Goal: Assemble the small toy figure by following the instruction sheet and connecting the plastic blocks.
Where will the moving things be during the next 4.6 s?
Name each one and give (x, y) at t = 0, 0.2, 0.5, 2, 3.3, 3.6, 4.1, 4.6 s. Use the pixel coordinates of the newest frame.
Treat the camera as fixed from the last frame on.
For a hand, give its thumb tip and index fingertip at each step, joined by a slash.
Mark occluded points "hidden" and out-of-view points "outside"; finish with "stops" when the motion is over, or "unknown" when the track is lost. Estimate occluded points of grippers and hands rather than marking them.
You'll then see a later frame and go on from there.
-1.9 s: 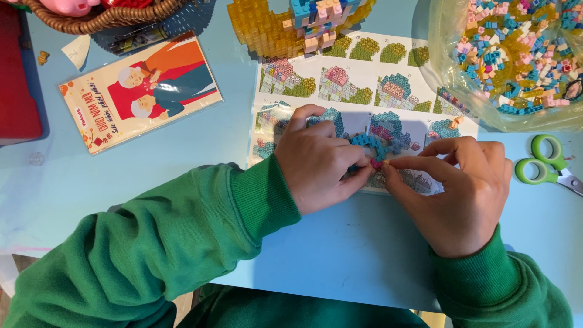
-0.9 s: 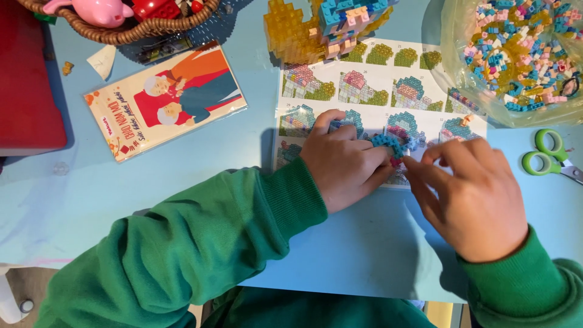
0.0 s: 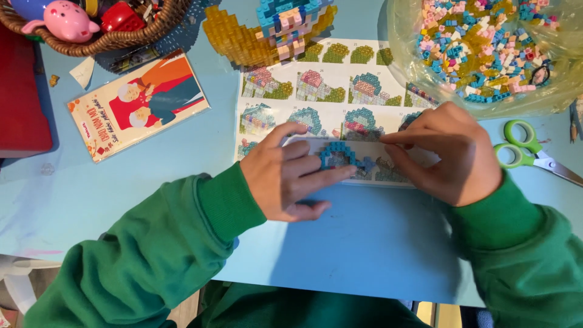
blue and pink arch-shaped block assembly: (338, 160) (338, 161) (339, 164) (341, 161) (343, 155) (346, 156) (357, 155) (357, 155)
small magenta brick: hidden hidden hidden (346, 175) (348, 167) (351, 168) (363, 168) (363, 168)
left hand: (331, 197)/(350, 169) (330, 214)/(352, 172) (334, 202)/(349, 174) (317, 155)/(316, 152) (312, 147)/(313, 148) (309, 150)/(316, 152) (314, 162)/(337, 122) (315, 165)/(339, 114)
right hand: (390, 147)/(384, 139) (395, 144)/(391, 141) (383, 165)/(381, 153) (376, 175)/(378, 164) (379, 168)/(383, 158) (381, 170)/(385, 160) (393, 178)/(397, 165) (395, 178)/(398, 166)

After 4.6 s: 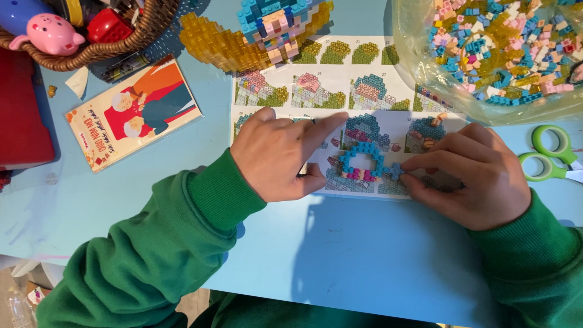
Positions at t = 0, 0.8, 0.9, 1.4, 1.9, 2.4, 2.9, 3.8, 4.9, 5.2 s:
small teal brick: hidden hidden hidden hidden hidden hidden hidden hidden (526, 13) (433, 78)
left hand: (317, 166)/(342, 110) (310, 166)/(330, 122) (311, 166)/(329, 124) (318, 159)/(334, 131) (326, 152)/(323, 148) (325, 149)/(321, 147) (322, 154)/(320, 151) (323, 156)/(322, 153) (323, 157)/(322, 151) (360, 136)/(368, 95)
right hand: (405, 180)/(408, 167) (404, 177)/(406, 167) (407, 178)/(405, 164) (557, 51)/(542, 52) outside (570, 21)/(561, 15) (549, 31)/(534, 22) (516, 26)/(518, 24) (542, 12)/(535, 9) (459, 72)/(449, 66)

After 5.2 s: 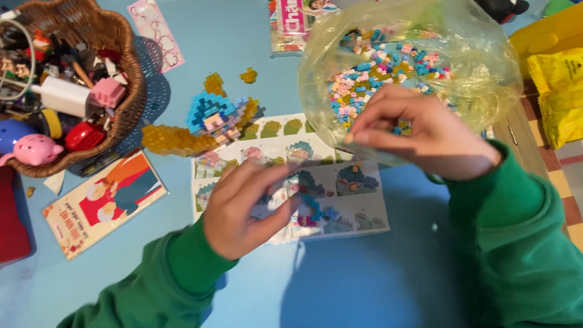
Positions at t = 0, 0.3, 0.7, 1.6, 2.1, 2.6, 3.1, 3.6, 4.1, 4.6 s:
blue and pink arch-shaped block assembly: (307, 210) (307, 210) (307, 210) (299, 192) (288, 191) (287, 181) (293, 163) (303, 138) stops
small teal brick: (347, 144) (350, 158) (393, 157) (292, 192) (324, 174) (331, 173) (322, 170) (318, 146) (317, 145) (313, 146)
left hand: (299, 198)/(298, 166) (340, 158)/(349, 147) (363, 117)/(376, 101) (291, 190)/(296, 179) (276, 201)/(284, 196) (285, 202)/(284, 177) (292, 176)/(292, 169) (310, 150)/(307, 142) stops
right hand: (363, 139)/(356, 134) (354, 158)/(344, 154) (400, 156)/(377, 150) (300, 199)/(295, 190) (339, 173)/(329, 163) (333, 181)/(340, 168) (325, 171)/(327, 162) (321, 147)/(323, 141) stops

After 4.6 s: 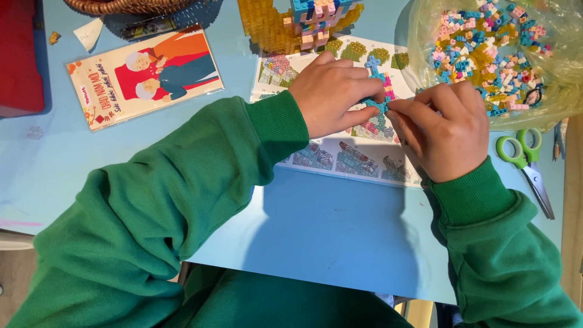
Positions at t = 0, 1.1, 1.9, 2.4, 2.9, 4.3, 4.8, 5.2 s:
blue and pink arch-shaped block assembly: (379, 90) (362, 97) (349, 99) (353, 96) (357, 92) (352, 88) stops
left hand: (379, 112)/(373, 101) (332, 113)/(348, 104) (331, 114)/(325, 95) (336, 108)/(323, 97) (329, 107)/(323, 103) (267, 110)/(260, 59) (249, 140)/(245, 44) (254, 138)/(189, 8)
right hand: (389, 107)/(394, 102) (435, 128)/(424, 111) (457, 127)/(462, 113) (457, 123)/(447, 113) unknown

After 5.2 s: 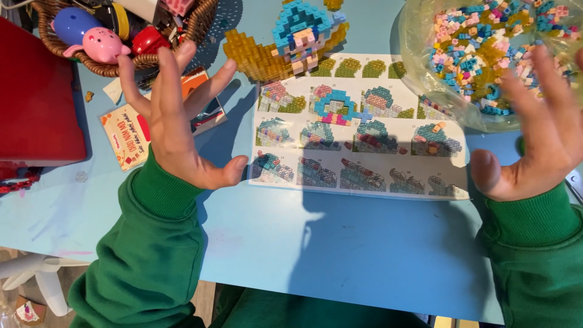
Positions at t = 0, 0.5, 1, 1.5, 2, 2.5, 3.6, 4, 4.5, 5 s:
left hand: (248, 167)/(168, 68) (250, 164)/(160, 69) (247, 159)/(148, 64) (242, 168)/(197, 86) (349, 188)/(356, 138) (438, 155)/(450, 86) (422, 165)/(434, 116) (418, 166)/(427, 121) (418, 167)/(425, 123) (418, 171)/(424, 129)
right hand: (483, 152)/(512, 71) (485, 143)/(561, 66) (481, 140)/(562, 58) (480, 144)/(534, 75) outside (540, 19)/outside (512, 68)/(493, 56) outside/(582, 31) (578, 50)/(558, 10) (582, 91)/outside

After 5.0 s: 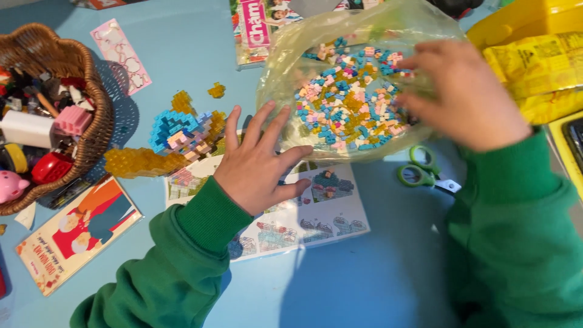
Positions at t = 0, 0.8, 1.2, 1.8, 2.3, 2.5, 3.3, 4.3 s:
left hand: (311, 187)/(306, 153) (316, 197)/(323, 156) (324, 204)/(329, 169) (326, 205)/(331, 168) (326, 204)/(327, 169) (325, 203)/(326, 169) (323, 202)/(327, 170) (339, 133)/(352, 112)
right hand: (400, 98)/(398, 63) (397, 150)/(395, 114) (402, 144)/(403, 111) (403, 129)/(402, 98) (400, 148)/(404, 148) (401, 146)/(407, 148) (356, 155)/(341, 127) (356, 136)/(357, 107)

